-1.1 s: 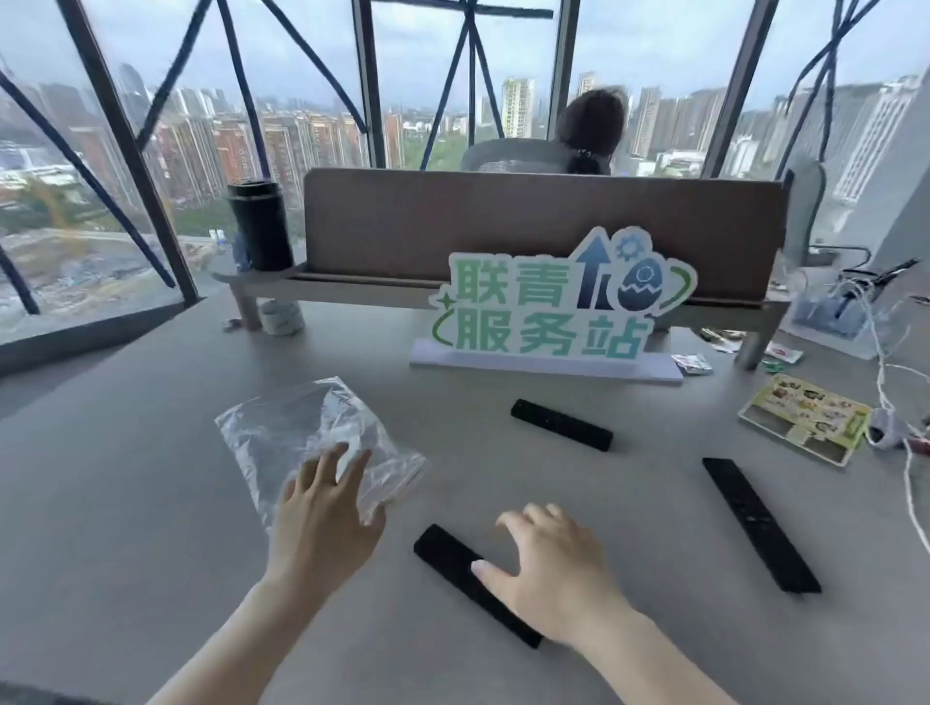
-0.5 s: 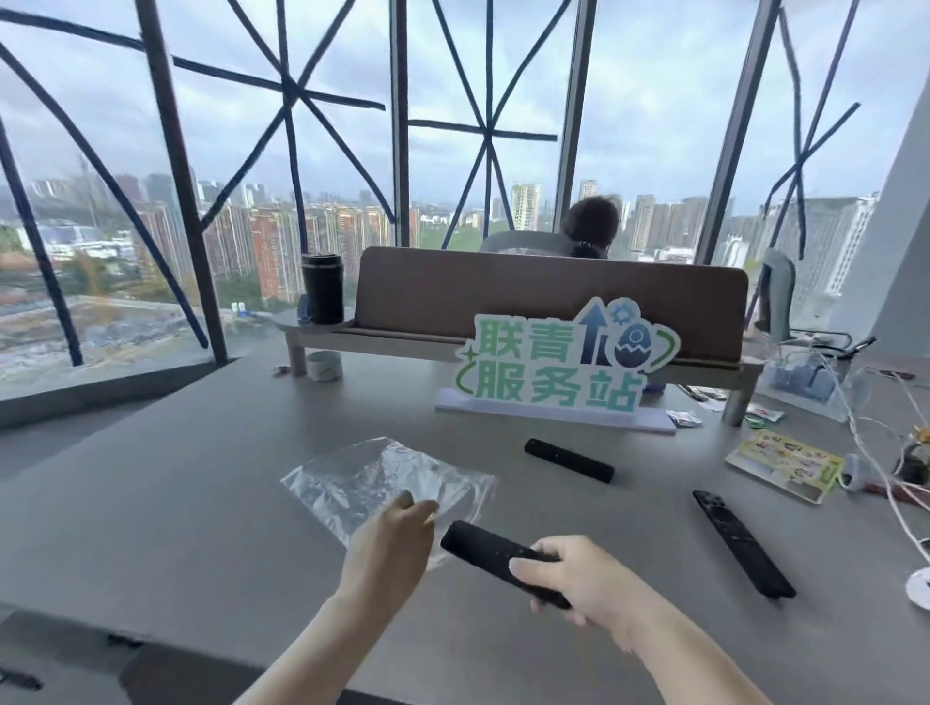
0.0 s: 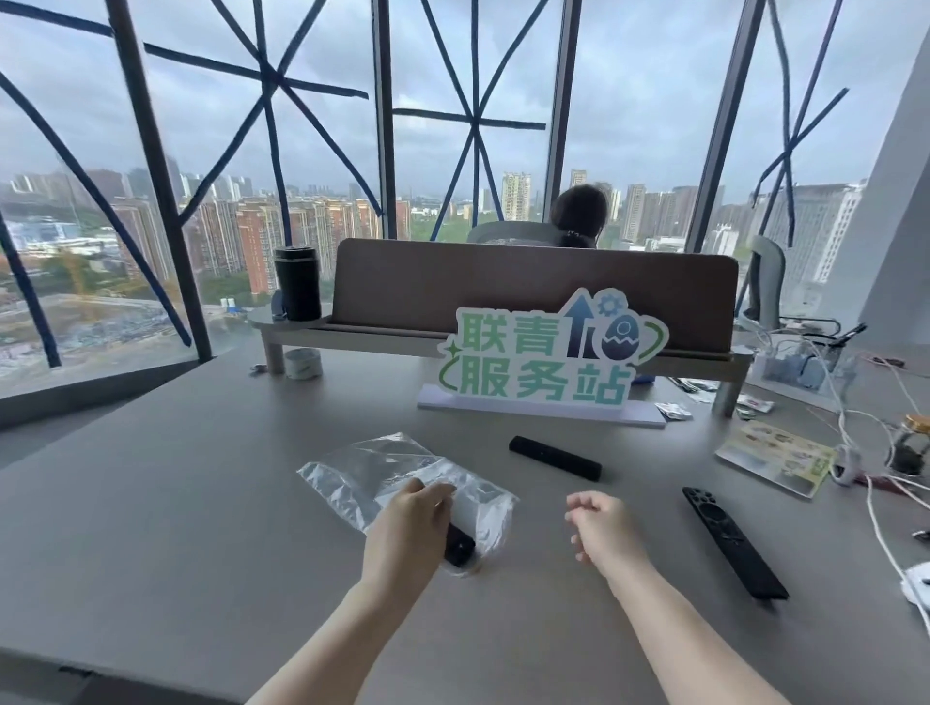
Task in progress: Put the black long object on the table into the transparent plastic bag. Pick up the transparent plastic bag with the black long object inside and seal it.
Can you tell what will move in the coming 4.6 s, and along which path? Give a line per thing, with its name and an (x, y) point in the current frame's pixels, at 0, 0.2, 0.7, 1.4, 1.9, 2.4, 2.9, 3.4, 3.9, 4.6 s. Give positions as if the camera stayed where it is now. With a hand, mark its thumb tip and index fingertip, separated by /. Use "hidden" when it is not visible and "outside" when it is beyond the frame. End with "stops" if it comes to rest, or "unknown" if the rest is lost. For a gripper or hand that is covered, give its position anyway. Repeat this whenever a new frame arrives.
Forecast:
transparent plastic zip bag: (404, 491) (407, 486) (409, 484) (406, 486) (413, 489) (403, 492) (407, 502) (501, 411) (574, 479) (609, 481)
slim black remote control: (555, 458) (556, 457) (586, 471) (427, 463) (427, 463) hidden hidden hidden hidden hidden
long black remote with buttons: (734, 541) (734, 541) (734, 541) (734, 541) (651, 525) (453, 492) (475, 475) (504, 455) (577, 524) hidden
left hand: (444, 497)/(457, 493) (456, 483)/(468, 471) (465, 459)/(474, 463) (470, 475)/(472, 494) (475, 480)/(483, 494) (458, 477)/(463, 482) (400, 555)/(438, 520) (443, 320)/(441, 312) (481, 374)/(485, 369) (571, 348)/(586, 346)
right hand: (584, 519)/(565, 509) (593, 467)/(605, 451) (609, 474)/(617, 492) (648, 509)/(636, 509) (663, 537)/(666, 557) (513, 508)/(503, 519) (521, 491)/(506, 492) (600, 327)/(577, 314) (653, 345)/(642, 360) (591, 352)/(604, 359)

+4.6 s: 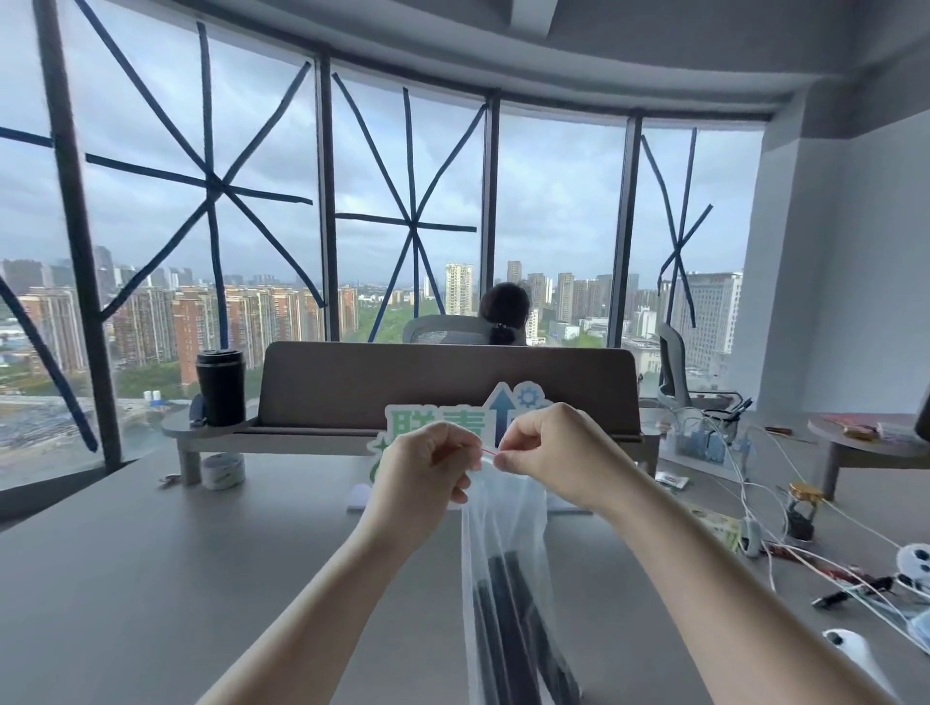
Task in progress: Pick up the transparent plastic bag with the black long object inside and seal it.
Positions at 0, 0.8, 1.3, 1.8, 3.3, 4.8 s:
transparent plastic zip bag: (509, 589) (492, 571) (485, 556) (478, 555) (430, 551) (239, 525)
left hand: (470, 454)/(481, 453) (473, 440)/(486, 446) (472, 410)/(477, 421) (469, 414)/(476, 426) (381, 417)/(394, 423) (149, 542)/(161, 541)
right hand: (488, 458)/(500, 463) (481, 435)/(497, 448) (474, 416)/(490, 432) (480, 419)/(485, 429) (510, 473)/(515, 492) (275, 548)/(280, 561)

